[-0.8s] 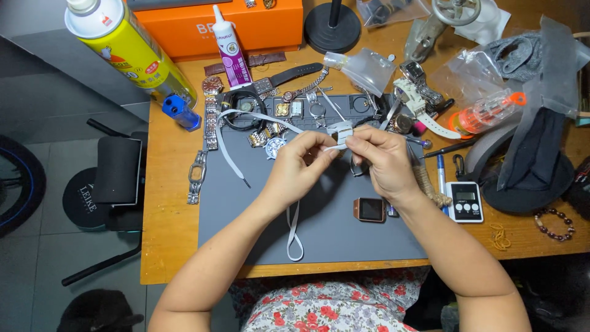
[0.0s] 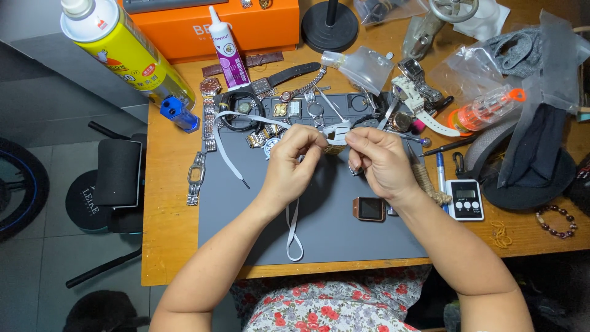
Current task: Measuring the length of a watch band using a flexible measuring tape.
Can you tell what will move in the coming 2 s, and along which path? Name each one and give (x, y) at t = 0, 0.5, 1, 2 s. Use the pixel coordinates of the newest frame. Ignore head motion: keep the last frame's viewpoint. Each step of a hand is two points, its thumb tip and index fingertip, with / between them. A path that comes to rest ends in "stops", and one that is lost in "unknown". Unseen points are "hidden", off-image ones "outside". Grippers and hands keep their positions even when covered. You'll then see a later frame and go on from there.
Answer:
white flat lace-like measuring tape: (295, 129) (298, 131) (301, 131) (300, 143)
left hand: (320, 144)/(325, 146) (322, 148)/(328, 146) (333, 149)/(332, 146) (329, 145)/(334, 149)
right hand: (351, 134)/(345, 138) (347, 136)/(342, 140) (340, 139)/(335, 140) (349, 155)/(347, 155)

